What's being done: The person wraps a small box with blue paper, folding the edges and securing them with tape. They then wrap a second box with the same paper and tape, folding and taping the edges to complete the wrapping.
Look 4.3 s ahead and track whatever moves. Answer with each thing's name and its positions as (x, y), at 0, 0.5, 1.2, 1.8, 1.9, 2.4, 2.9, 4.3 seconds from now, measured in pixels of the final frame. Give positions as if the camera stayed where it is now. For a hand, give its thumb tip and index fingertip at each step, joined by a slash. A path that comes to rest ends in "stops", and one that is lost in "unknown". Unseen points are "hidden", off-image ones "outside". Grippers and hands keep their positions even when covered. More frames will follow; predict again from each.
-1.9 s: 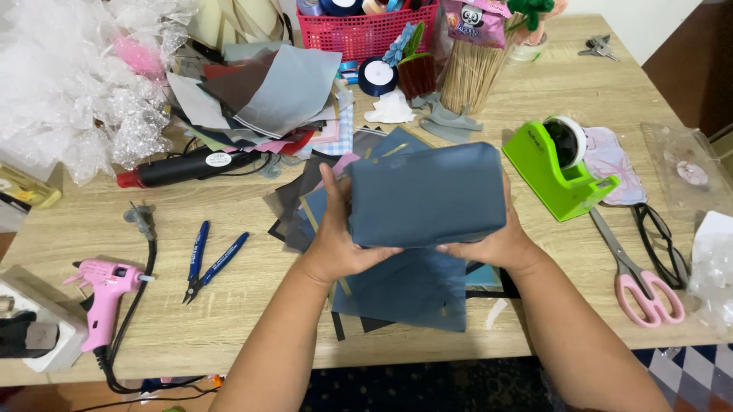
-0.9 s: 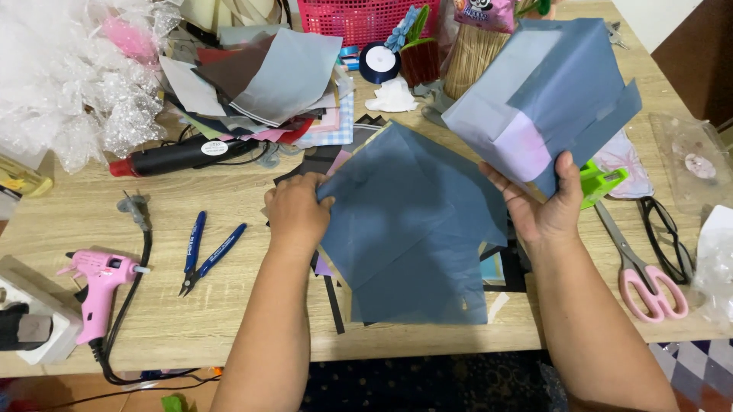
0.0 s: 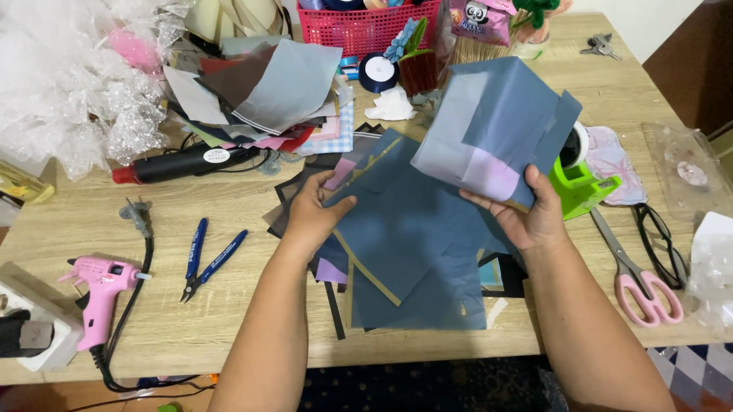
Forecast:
box wrapped in blue paper: (497, 132) (458, 152) (433, 169) (426, 175) (429, 173) (468, 156) (461, 179) (435, 186)
blue paper sheet with gold border: (401, 217) (392, 223) (380, 233) (372, 230) (371, 227) (411, 219) (413, 226) (415, 233)
left hand: (351, 201)/(332, 174) (343, 204)/(325, 169) (354, 214)/(314, 163) (338, 199)/(290, 157) (335, 196)/(289, 157) (375, 220)/(361, 180) (357, 237)/(366, 204) (377, 226)/(377, 220)
right hand: (538, 165)/(493, 149) (511, 172)/(471, 157) (489, 169)/(474, 159) (481, 173)/(480, 159) (485, 173)/(485, 157) (490, 191)/(578, 138) (454, 221)/(569, 140) (447, 230)/(517, 142)

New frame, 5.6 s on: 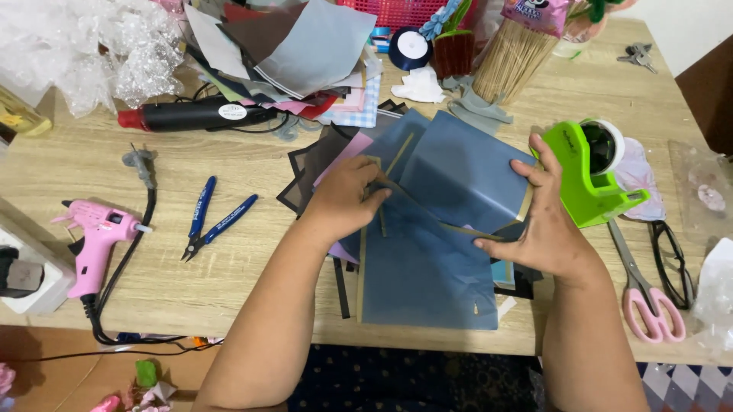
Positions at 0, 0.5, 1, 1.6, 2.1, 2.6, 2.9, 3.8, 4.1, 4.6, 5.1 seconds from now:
box wrapped in blue paper: (467, 174) (465, 172) (465, 171) (464, 169) (457, 171) (427, 169) (416, 164) (416, 169) (417, 169) stops
blue paper sheet with gold border: (433, 215) (434, 213) (438, 215) (430, 213) (447, 194) (428, 163) (420, 159) (419, 173) (422, 173) stops
left hand: (387, 192)/(388, 186) (386, 188)/(384, 181) (391, 184)/(389, 173) outside/(503, 380) (491, 251)/(429, 177) (465, 240)/(361, 171) (429, 223)/(343, 178) (394, 229)/(361, 140) (400, 236)/(377, 158) (416, 231)/(381, 173) (416, 237)/(387, 174)
right hand: (477, 244)/(514, 164) (479, 240)/(512, 163) (478, 237)/(516, 160) (480, 238)/(513, 161) (455, 247)/(493, 173) (536, 245)/(498, 166) (481, 220)/(466, 182) (432, 212)/(445, 214) (433, 210)/(448, 214) stops

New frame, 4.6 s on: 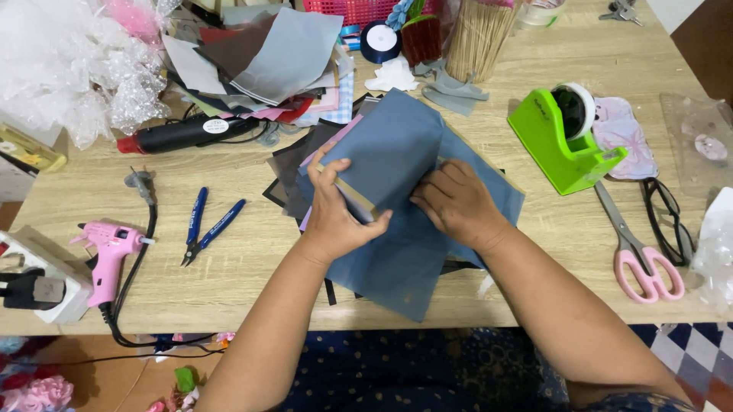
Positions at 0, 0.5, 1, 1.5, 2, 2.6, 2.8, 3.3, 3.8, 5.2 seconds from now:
left hand: (391, 217)/(346, 165) (392, 222)/(351, 165) (397, 215)/(352, 162) (394, 217)/(358, 160) (406, 237)/(359, 173) (397, 222)/(361, 169) (396, 220)/(362, 169) (395, 220)/(361, 171) stops
right hand: (407, 193)/(420, 193) (408, 191)/(422, 195) (411, 193)/(421, 193) (413, 190)/(426, 196) (415, 188)/(429, 192) (413, 188)/(426, 191) (413, 191)/(425, 191) (407, 197)/(425, 191) (409, 199)/(423, 198) (421, 181)/(442, 174)

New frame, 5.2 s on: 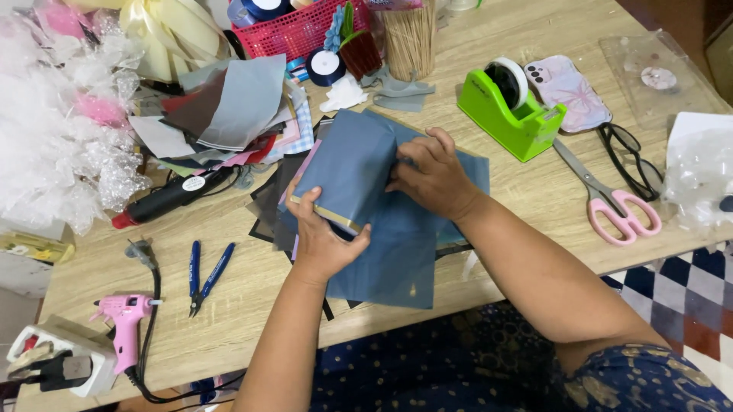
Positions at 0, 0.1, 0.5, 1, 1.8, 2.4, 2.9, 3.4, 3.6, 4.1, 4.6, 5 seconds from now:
box wrapped in blue paper: (347, 171) (345, 171) (347, 169) (348, 172) (349, 169) (349, 170) (350, 171) (349, 174) (348, 173) (350, 171) (347, 173) (327, 165)
blue paper sheet with gold border: (354, 172) (352, 172) (351, 169) (351, 172) (357, 169) (356, 171) (357, 172) (356, 175) (355, 173) (358, 172) (355, 173) (335, 166)
piece of clear tape: hidden hidden hidden hidden hidden hidden hidden hidden hidden (548, 109) (556, 138) (452, 171)
left hand: (369, 228)/(321, 194) (369, 226)/(320, 194) (366, 227)/(318, 191) (379, 246)/(325, 192) (363, 230)/(322, 194) (366, 224)/(318, 189) (364, 230)/(322, 190) (364, 230)/(321, 195) (361, 233)/(321, 202) (365, 230)/(321, 197) (365, 233)/(319, 198) (350, 221)/(286, 183)
right hand: (381, 184)/(398, 172) (380, 185)/(391, 171) (369, 223)/(355, 182) (366, 216)/(357, 177) (419, 379)/(414, 359) outside (595, 82)/(607, 103) (540, 108)/(543, 114) (541, 104)/(542, 109) (555, 102)/(555, 109) (552, 129)/(552, 132) (447, 177)/(444, 144)

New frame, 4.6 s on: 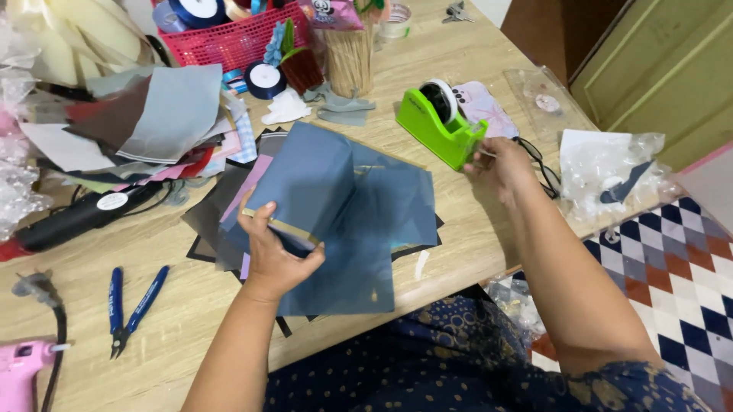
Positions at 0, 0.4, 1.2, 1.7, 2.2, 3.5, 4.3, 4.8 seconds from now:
box wrapped in blue paper: (301, 185) (282, 177) (277, 176) (259, 174) (268, 177) (281, 185) stops
blue paper sheet with gold border: (309, 185) (290, 178) (284, 177) (268, 175) (276, 178) (290, 187) (288, 181) (287, 180)
piece of clear tape: (486, 152) (405, 180) (313, 206) (299, 202) (305, 207) (321, 218) stops
piece of clear tape: hidden hidden hidden hidden hidden (485, 138) (370, 168) (343, 176)
left hand: (321, 246)/(274, 212) (307, 234)/(236, 196) (305, 237)/(230, 197) (290, 230)/(205, 193) (293, 236)/(211, 198) (304, 242)/(228, 196) (307, 240)/(233, 193) (306, 240)/(234, 192)
right hand: (482, 144)/(481, 146) (401, 186)/(397, 156) (309, 206)/(332, 188) (351, 157)/(353, 170) (447, 108)/(461, 98) (488, 132)/(490, 140) (380, 172)/(381, 163) (343, 178)/(356, 167)

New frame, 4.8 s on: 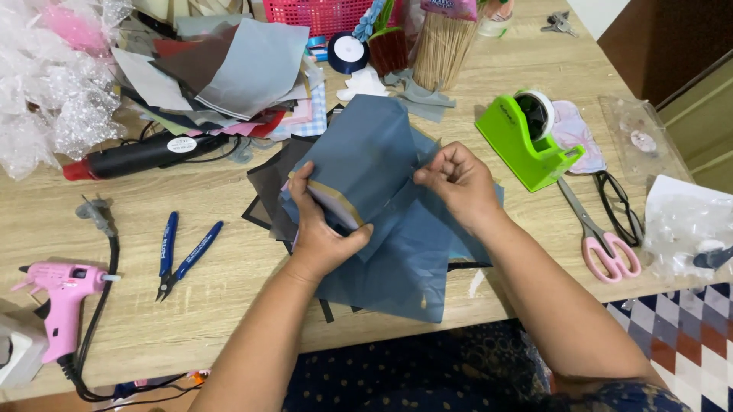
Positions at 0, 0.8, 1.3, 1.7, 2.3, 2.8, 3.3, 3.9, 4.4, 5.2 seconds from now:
box wrapped in blue paper: (357, 161) (357, 160) (389, 180) (412, 214) (418, 229) (405, 228) (407, 239) (418, 222) stops
blue paper sheet with gold border: (365, 164) (365, 163) (389, 180) (397, 199) (405, 210) (399, 211) (399, 222) (409, 208) stops
left hand: (368, 229)/(310, 164) (369, 227)/(310, 164) (370, 225)/(383, 220) (398, 249)/(436, 276) (380, 256)/(369, 199) (402, 278)/(386, 201) (413, 288)/(395, 219) (421, 272)/(398, 218) (421, 271)/(394, 218) (423, 274)/(392, 219)
right hand: (417, 173)/(433, 165) (411, 170)/(434, 175) (505, 144)/(472, 141) (448, 294)/(410, 173) (437, 279)/(411, 192) (428, 275)/(408, 201) (424, 274)/(407, 196) (575, 161)/(592, 112) (570, 122)/(569, 132) (576, 140)/(577, 147)

